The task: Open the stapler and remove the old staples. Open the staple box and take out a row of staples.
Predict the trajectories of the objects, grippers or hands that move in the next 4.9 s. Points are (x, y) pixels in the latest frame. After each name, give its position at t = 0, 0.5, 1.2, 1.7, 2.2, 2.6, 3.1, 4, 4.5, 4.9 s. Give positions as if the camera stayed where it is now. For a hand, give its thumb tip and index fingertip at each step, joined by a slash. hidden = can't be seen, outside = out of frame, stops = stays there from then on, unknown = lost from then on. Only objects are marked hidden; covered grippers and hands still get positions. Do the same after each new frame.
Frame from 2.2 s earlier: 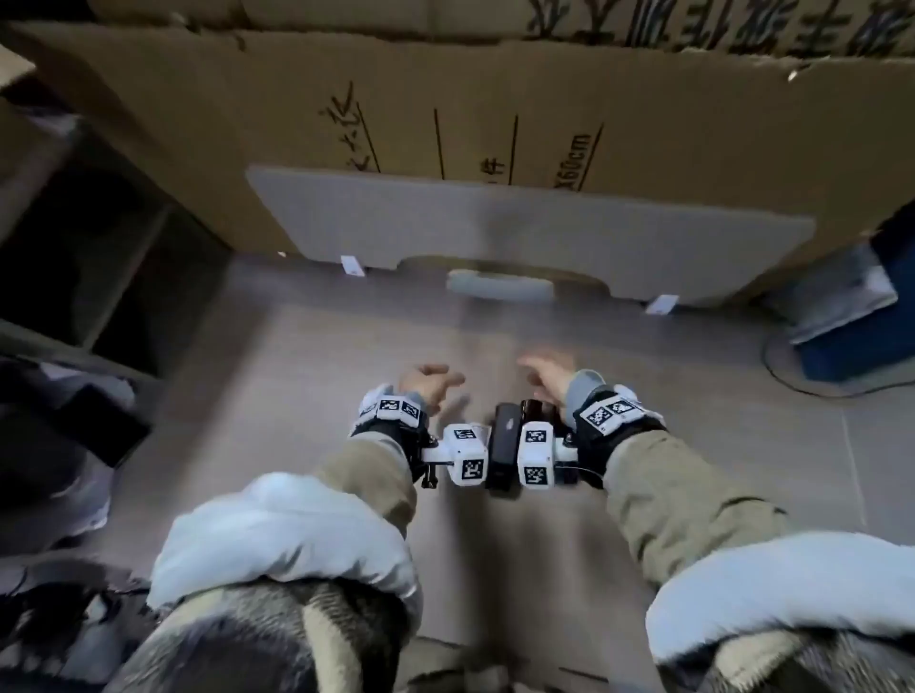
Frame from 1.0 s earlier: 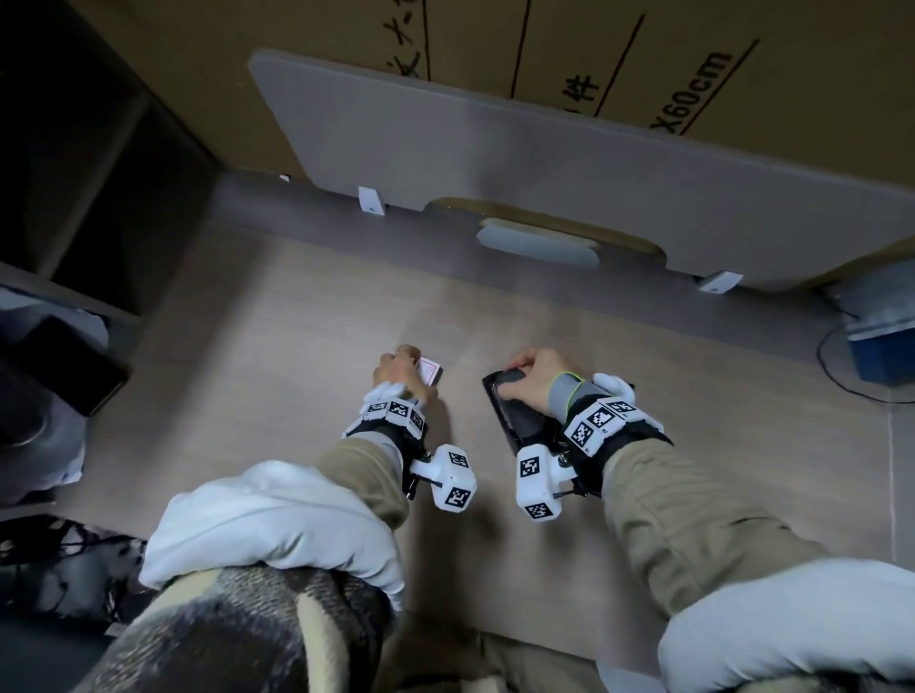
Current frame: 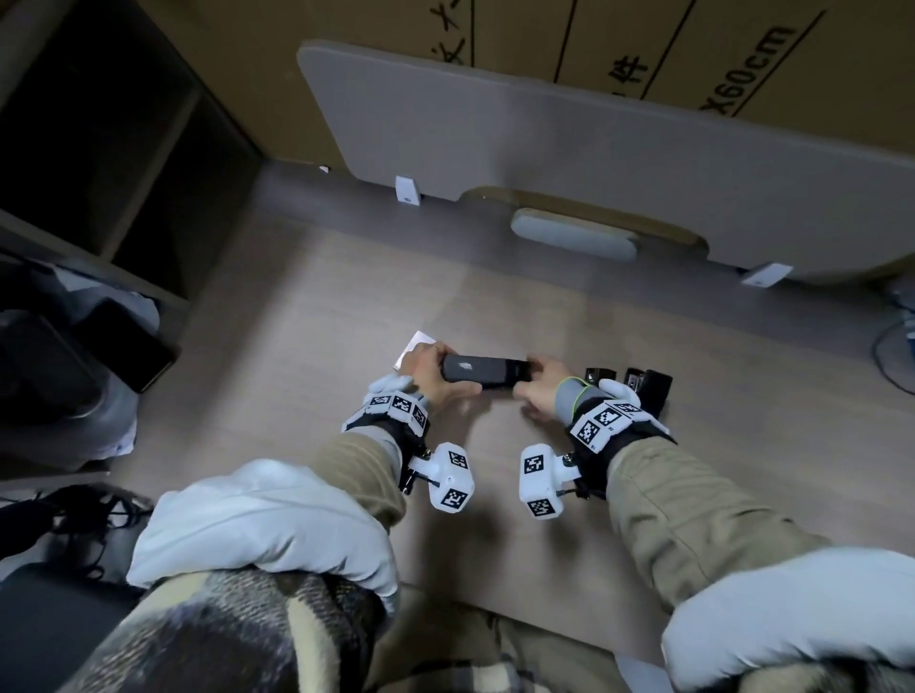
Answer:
dark grey stapler: (483, 372) (454, 369) (509, 377) (517, 378) (542, 355) stops
red and white staple box: (415, 349) (415, 349) (415, 349) (415, 349) (408, 347) (422, 334) (419, 321) stops
left hand: (479, 389)/(459, 361) (441, 386)/(446, 373) (436, 392)/(446, 382) (444, 385)/(440, 378) (396, 350)/(378, 363) (403, 341)/(393, 334) (411, 323)/(399, 316) (411, 329)/(402, 306) (416, 334)/(413, 313) (419, 324)/(416, 306)
right hand: (508, 395)/(513, 374) (459, 395)/(446, 362) (540, 379)/(549, 355) (568, 361)/(580, 325) (447, 337)/(437, 314) (435, 344)/(434, 319) (429, 326)/(424, 307) (444, 317)/(444, 308) (439, 324)/(445, 327) (450, 314)/(459, 317)

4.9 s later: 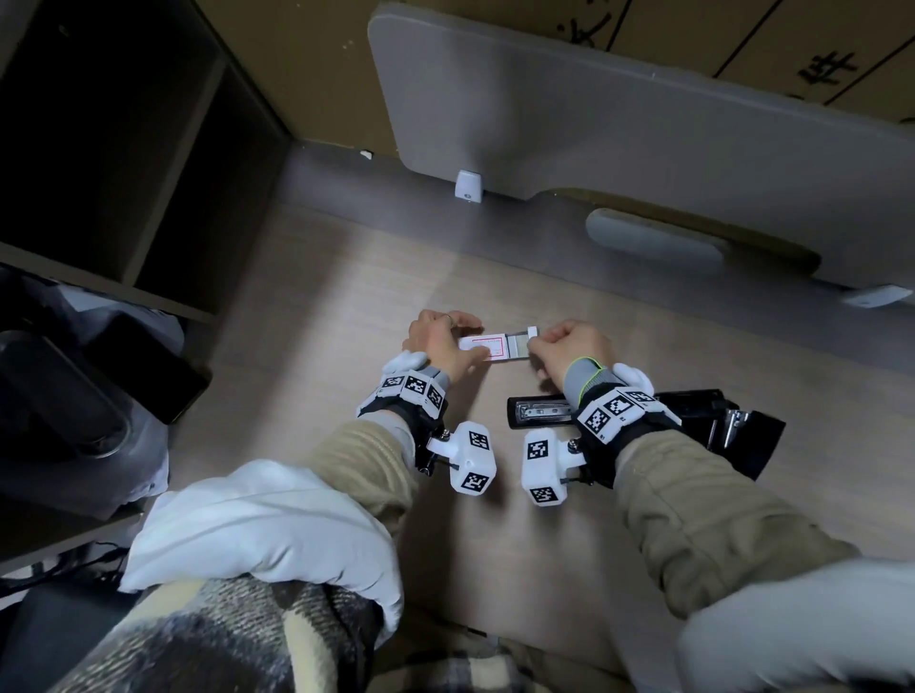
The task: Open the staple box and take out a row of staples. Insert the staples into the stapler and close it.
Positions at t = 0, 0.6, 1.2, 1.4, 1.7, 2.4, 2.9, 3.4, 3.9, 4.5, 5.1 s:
strip of staples: hidden (538, 363) (537, 417) (529, 415) (530, 417) (526, 400) (534, 383) (572, 388) (561, 406) (557, 396) (547, 422)
left hand: (487, 350)/(482, 328) (518, 352)/(516, 351) (529, 383)/(513, 392) (524, 383)/(509, 395) (522, 383)/(507, 393) (527, 381)/(509, 393) (541, 382)/(526, 401) (569, 425)/(525, 413) (540, 424)/(522, 412) (549, 397)/(538, 402) (537, 424)/(529, 424)
right hand: (529, 343)/(537, 345) (534, 375)/(544, 369) (538, 427)/(542, 418) (541, 425)/(537, 415) (540, 423)/(538, 412) (529, 424)/(531, 393) (529, 408)/(537, 387) (581, 398)/(577, 392) (572, 413)/(577, 396) (547, 408)/(557, 391) (580, 407)/(572, 399)

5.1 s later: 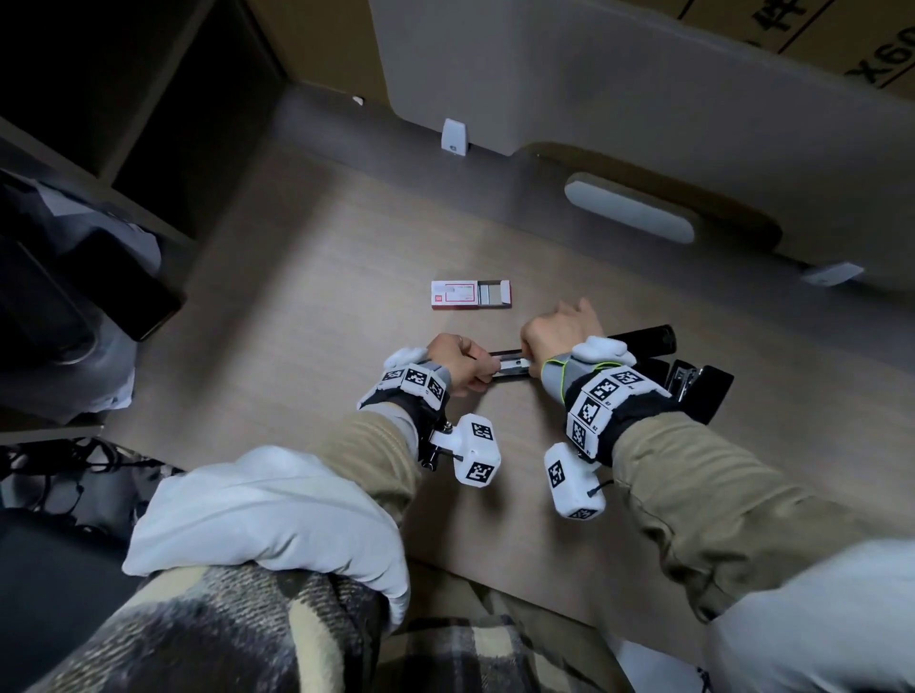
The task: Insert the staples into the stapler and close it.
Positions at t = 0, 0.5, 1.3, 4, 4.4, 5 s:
right hand: (544, 352)/(538, 346) (544, 350)/(536, 344) (534, 355)/(530, 349) (560, 354)/(553, 362) (559, 353)/(551, 355) (552, 344)/(553, 337)

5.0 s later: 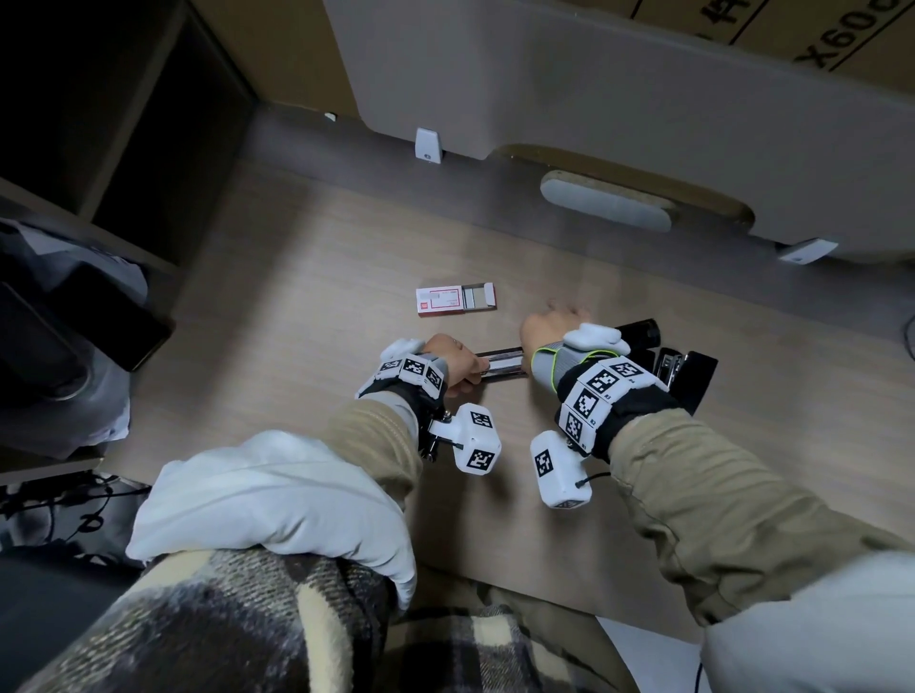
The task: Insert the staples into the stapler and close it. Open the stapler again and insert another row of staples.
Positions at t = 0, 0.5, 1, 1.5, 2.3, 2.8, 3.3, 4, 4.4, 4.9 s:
dark grey stapler: (512, 363) (562, 362) (553, 366) (513, 358) (509, 361) (559, 371) (586, 370) (604, 345) stops
glossy black stapler: hidden (646, 403) (646, 403) (646, 403) (646, 403) (660, 391) (672, 381) (508, 346) (491, 354) (475, 354)
left hand: (489, 362)/(483, 373) (502, 331)/(490, 356) (486, 325)/(501, 356) (494, 303)/(488, 345) (506, 341)/(485, 353) (583, 343)/(557, 355) (615, 340)/(576, 350) (464, 314)/(472, 332) (415, 329)/(425, 337) (427, 309)/(412, 283)
right hand: (538, 342)/(540, 335) (627, 371)/(619, 363) (598, 383)/(597, 359) (532, 362)/(522, 334) (512, 378)/(520, 355) (626, 351)/(640, 328) (649, 367)/(673, 353) (525, 361)/(549, 329) (551, 361)/(546, 353) (492, 306)/(485, 304)

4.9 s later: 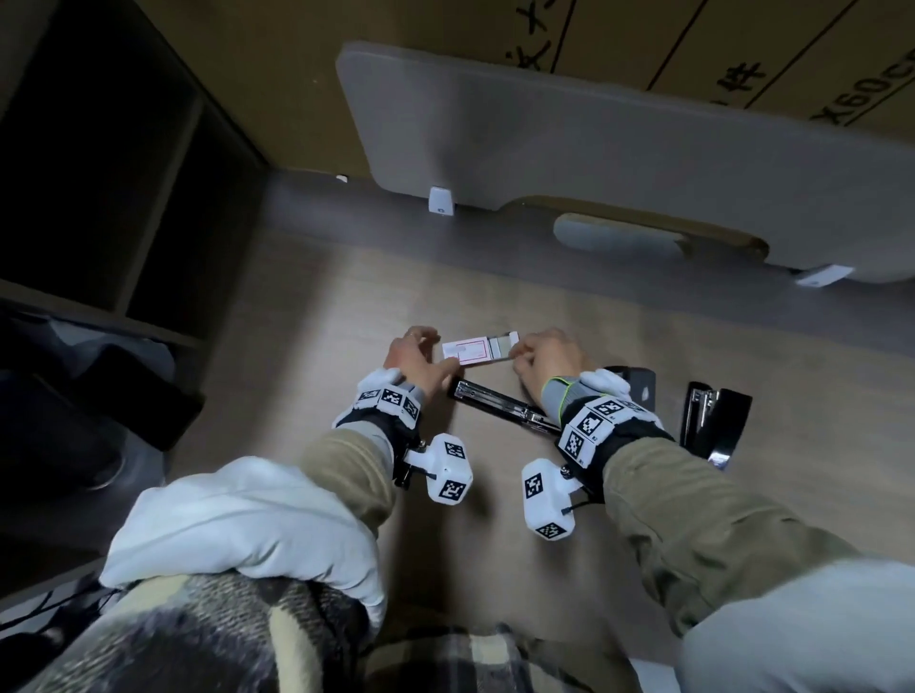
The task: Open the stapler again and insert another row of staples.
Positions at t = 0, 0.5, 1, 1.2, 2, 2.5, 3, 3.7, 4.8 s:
strip of staples: hidden hidden hidden hidden hidden (494, 331) (483, 367) (479, 383) (477, 403)
left hand: (456, 364)/(437, 338) (462, 356)/(458, 334) (463, 354)/(457, 334) (464, 354)/(457, 334) (463, 356)/(457, 336) (486, 335)/(484, 330) (470, 358)/(462, 356) (482, 390)/(475, 380) (453, 377)/(450, 379)
right hand: (521, 358)/(513, 356) (488, 342)/(507, 352) (515, 337)/(528, 353) (499, 339)/(523, 347) (506, 349)/(521, 357) (487, 340)/(507, 351) (492, 370)/(499, 377) (484, 392)/(471, 390) (484, 396)/(485, 381)

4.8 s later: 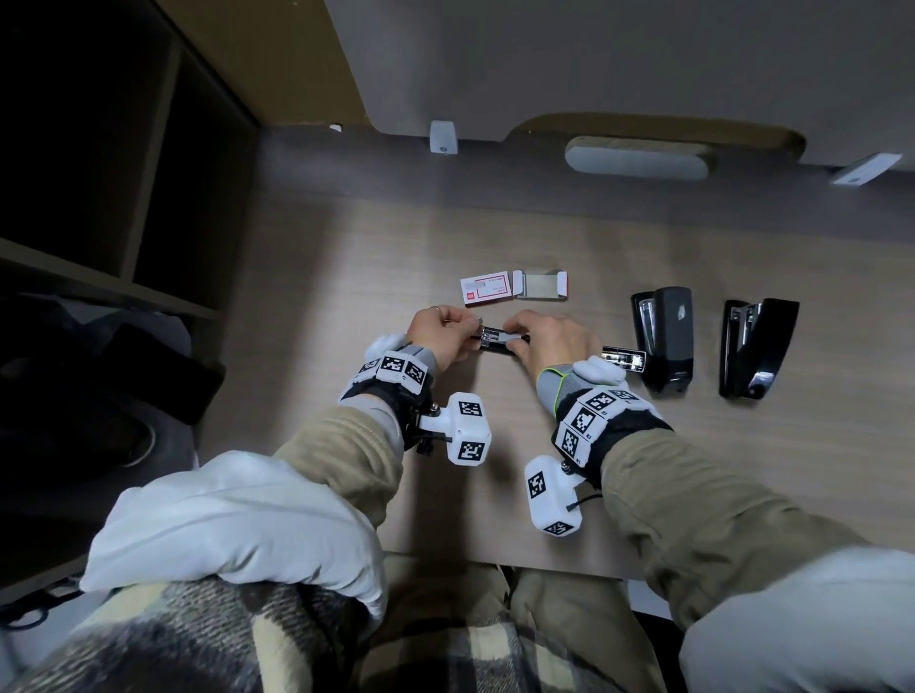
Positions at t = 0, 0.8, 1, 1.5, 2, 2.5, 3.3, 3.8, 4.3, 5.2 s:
glossy black stapler: (550, 349) (554, 352) (551, 347) (557, 350) (531, 353) (560, 351) stops
strip of staples: (506, 336) (502, 341) (505, 340) (505, 340) (525, 326) (516, 345) (512, 342) (525, 344) (529, 344) (520, 342)
left hand: (476, 320)/(474, 322) (477, 331)/(476, 331) (475, 322)/(473, 326) (483, 322)/(482, 322) (519, 320)/(512, 314) (493, 341)/(494, 334) (492, 342)/(490, 338) (500, 339)/(496, 337) (512, 340)/(516, 342) (496, 340)/(495, 330)
right hand: (511, 333)/(510, 320) (510, 346)/(511, 333) (532, 343)/(524, 314) (533, 334)/(523, 318) (521, 332)/(525, 315) (533, 349)/(532, 341) (533, 340)/(528, 338) (546, 329)/(543, 326) (552, 340)/(548, 317) (540, 345)/(538, 336)

